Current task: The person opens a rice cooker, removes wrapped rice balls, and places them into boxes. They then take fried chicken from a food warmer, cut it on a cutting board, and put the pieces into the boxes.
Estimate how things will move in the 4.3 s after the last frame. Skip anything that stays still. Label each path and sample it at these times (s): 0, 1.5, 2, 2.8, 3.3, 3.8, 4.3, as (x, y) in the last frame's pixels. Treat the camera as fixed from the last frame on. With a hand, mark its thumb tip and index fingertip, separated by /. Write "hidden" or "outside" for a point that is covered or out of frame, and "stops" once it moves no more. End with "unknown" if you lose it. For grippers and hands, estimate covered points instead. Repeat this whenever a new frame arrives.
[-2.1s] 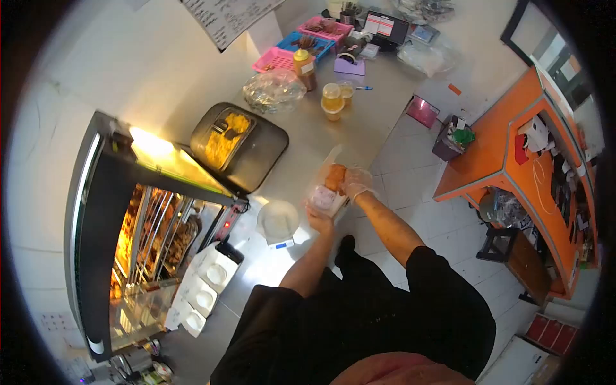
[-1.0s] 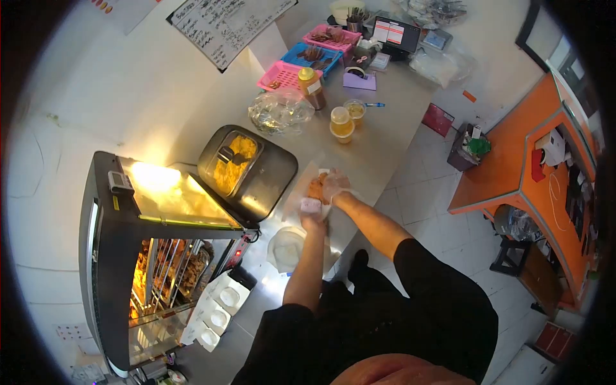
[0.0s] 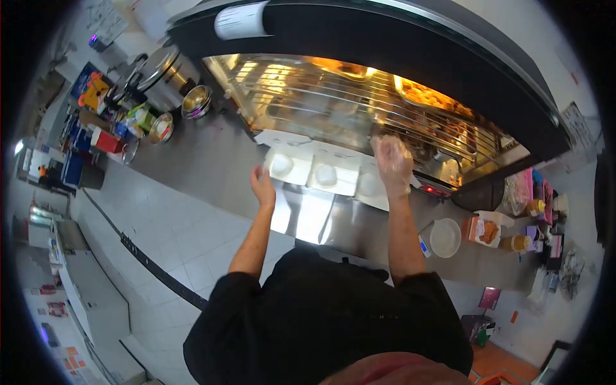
white cutting board: hidden (254, 70) (254, 74) (209, 180) (223, 180) stops
dark brown fried chicken piece: hidden hidden hidden hidden (397, 49) (326, 93) (218, 181)
sliding glass door of food warmer: (322, 106) (363, 115) stops
left hand: (269, 171)/(260, 166) (227, 53)/(224, 52) (232, 53)/(237, 53) (169, 174)/(166, 183) (177, 173)/(172, 167) (175, 194)/(175, 194) (158, 185)/(161, 185)
right hand: (380, 144)/(386, 149) (297, 150)/(300, 151) (277, 149)/(283, 149) (322, 60)/(346, 64) (368, 56)/(379, 53) (289, 93)/(297, 88) (199, 172)/(200, 165)

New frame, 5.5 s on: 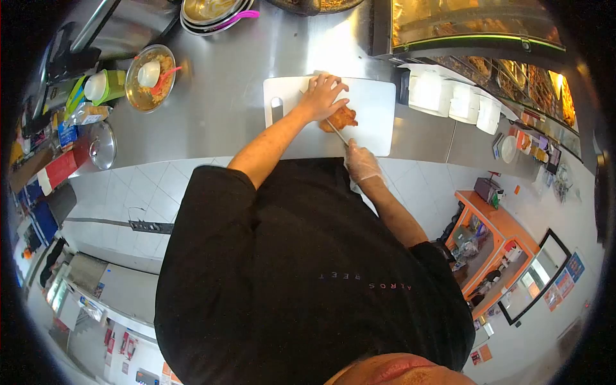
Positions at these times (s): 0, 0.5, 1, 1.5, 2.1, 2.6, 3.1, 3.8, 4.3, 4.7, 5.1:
white-handled kitchen knife: (333, 128) (334, 121) (340, 114) (353, 107) (369, 93) stops
dark brown fried chicken piece: (338, 118) (338, 118) (338, 118) (338, 118) (338, 118) (333, 110) (434, 96) stops
golden fried chicken piece: hidden hidden hidden hidden hidden hidden hidden hidden (539, 98) (339, 121) (335, 115)
left hand: (346, 99)/(344, 88) (349, 89)/(347, 79) (359, 82)/(357, 74) (374, 75)/(371, 72) (318, 80)/(316, 77) (261, 120)/(257, 116) (279, 118)/(276, 116) (266, 180)/(268, 175) (258, 157)/(261, 153) (245, 142)/(249, 141) (254, 111)/(254, 110)
right hand: (348, 151)/(351, 149) (348, 144)/(349, 135) (353, 133)/(352, 129) (373, 132)/(373, 127) (376, 111)/(388, 105) (332, 112)/(333, 103) (501, 103)/(505, 100) (546, 59)/(548, 66) (546, 112)/(542, 97) (348, 118)/(340, 111) (385, 119)/(385, 112)

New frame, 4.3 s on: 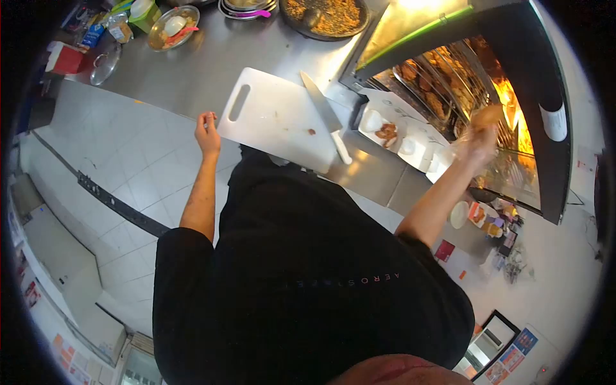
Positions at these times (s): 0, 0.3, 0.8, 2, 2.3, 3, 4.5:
white-handled kitchen knife: (327, 115) (327, 115) (328, 112) (293, 112) (301, 109) (331, 99) (336, 116)
golden fried chicken piece: (486, 116) (290, 126) (420, 156) stops
left hand: (209, 115)/(213, 116) (206, 99)/(210, 102) (227, 76)/(227, 78) (322, 92)/(324, 90) (329, 94)/(331, 92) (293, 40)/(294, 42) (265, 120)/(270, 117)
right hand: (492, 122)/(489, 114) (298, 117)/(294, 111) (332, 133)/(334, 128) (294, 141)/(296, 135) (299, 138)/(305, 130) (326, 120)/(340, 121) (513, 105)/(515, 108)

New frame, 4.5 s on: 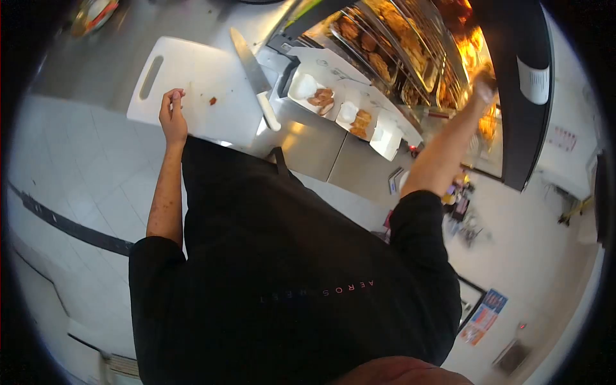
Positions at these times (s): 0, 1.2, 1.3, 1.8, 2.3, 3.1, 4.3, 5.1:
white-handled kitchen knife: (257, 78) (257, 78) (257, 78) (257, 78) (257, 78) (219, 70) (214, 81) (232, 75)
golden fried chicken piece: hidden hidden hidden hidden (315, 67) (215, 98) stops
left hand: (174, 93)/(182, 90) (145, 112)/(154, 110) (144, 116)/(153, 113) (147, 112)/(157, 110) (132, 89)/(141, 89) (181, 32)/(183, 30) (236, 43)/(235, 43) (251, 23)/(251, 20)
right hand: (476, 65)/(478, 69) (473, 63)/(477, 65) (473, 63)/(477, 64) (476, 63)/(482, 65) (330, 67)/(330, 57) (230, 100)/(235, 94) (236, 103)/(235, 96) (247, 90)/(252, 90)

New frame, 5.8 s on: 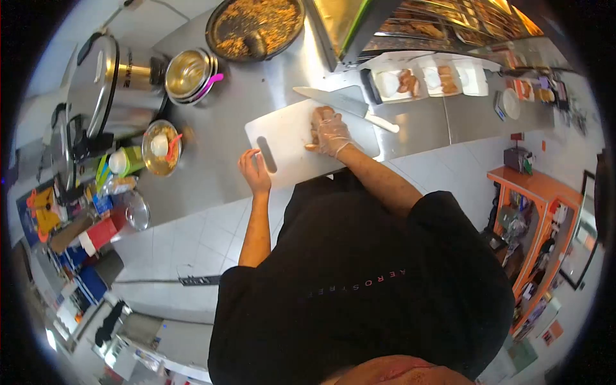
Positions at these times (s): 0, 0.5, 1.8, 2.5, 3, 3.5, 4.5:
white cutting board: (310, 137) (310, 137) (311, 137) (248, 92) (224, 76) (228, 81) outside
white-handled kitchen knife: (347, 106) (347, 106) (343, 103) (252, 97) (260, 35) (276, 25) (308, 32)
golden fried chicken piece: (320, 126) (304, 133) (471, 80) stops
right hand: (312, 150)/(316, 112) (308, 148)/(303, 134) (368, 120)/(370, 116) (278, 111)/(270, 102) (271, 47)/(270, 51) (284, 35)/(278, 36) (488, 65)/(494, 64)

